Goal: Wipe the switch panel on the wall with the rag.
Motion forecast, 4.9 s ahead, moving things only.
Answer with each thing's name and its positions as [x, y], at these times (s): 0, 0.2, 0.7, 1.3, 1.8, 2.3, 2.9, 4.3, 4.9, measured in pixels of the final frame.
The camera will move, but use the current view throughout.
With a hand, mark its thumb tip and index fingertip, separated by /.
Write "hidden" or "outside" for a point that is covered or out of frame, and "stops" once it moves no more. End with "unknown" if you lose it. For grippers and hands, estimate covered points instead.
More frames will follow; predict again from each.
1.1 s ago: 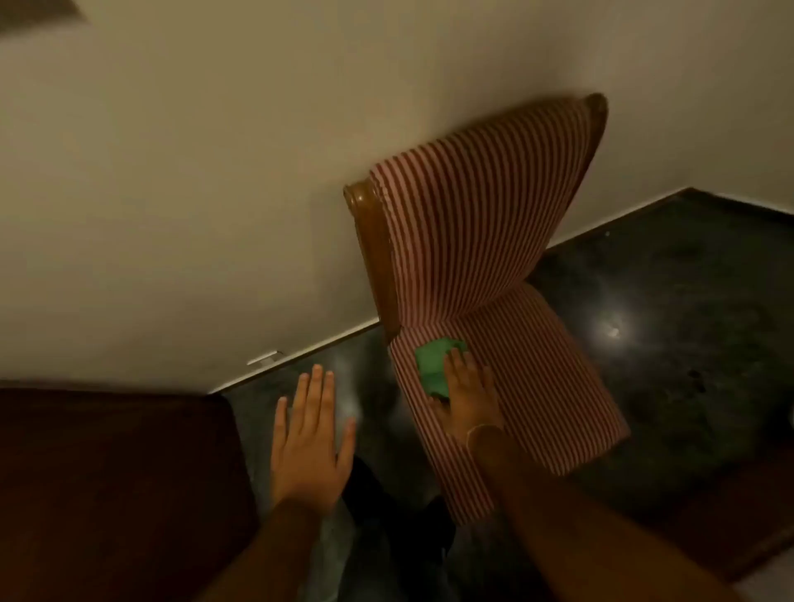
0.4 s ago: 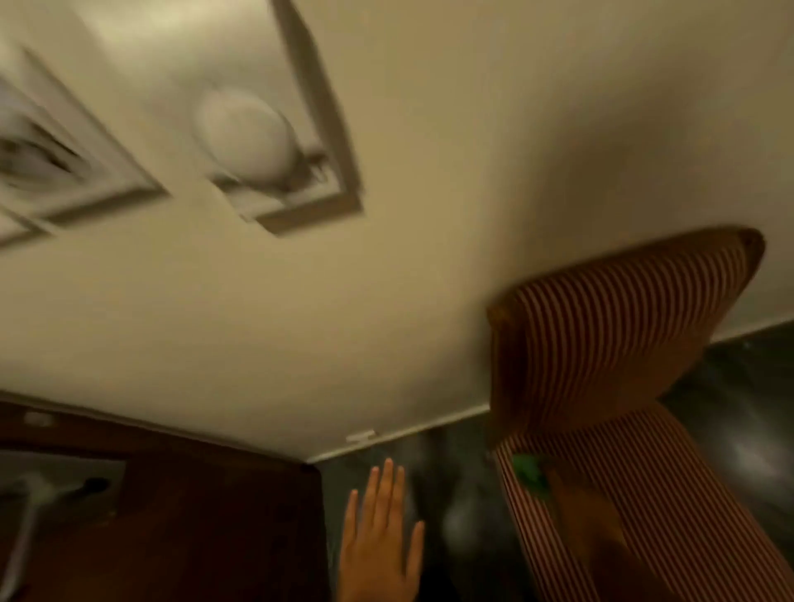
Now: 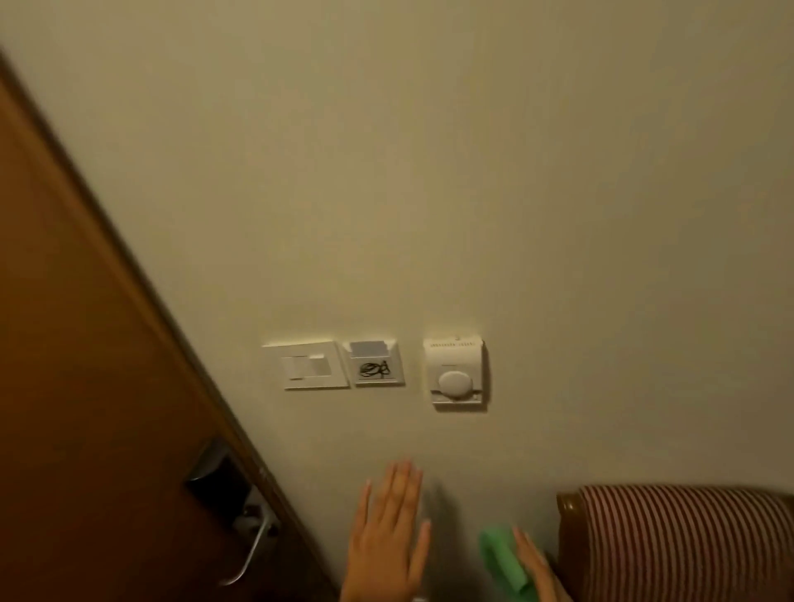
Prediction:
green rag: [520, 579] [464, 487] [376, 409] [389, 394] [349, 399] [350, 398] [360, 392] [382, 382] [382, 378]

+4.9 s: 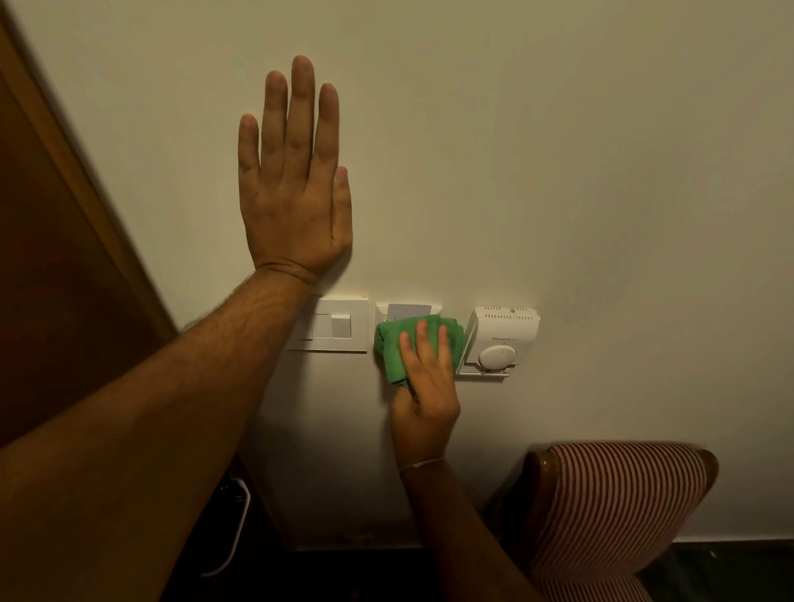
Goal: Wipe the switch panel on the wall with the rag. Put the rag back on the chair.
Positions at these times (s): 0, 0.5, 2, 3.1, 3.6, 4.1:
green rag: [418, 346] [422, 355] [423, 362] [673, 466] outside outside
left hand: [334, 164]/[306, 82] [331, 162]/[299, 83] [331, 158]/[302, 71] [531, 470]/[527, 406] [539, 601]/[521, 556] [496, 590]/[465, 567]
right hand: [417, 376]/[407, 335] [428, 381]/[417, 344] [431, 394]/[420, 350] [691, 513]/[689, 452] outside outside

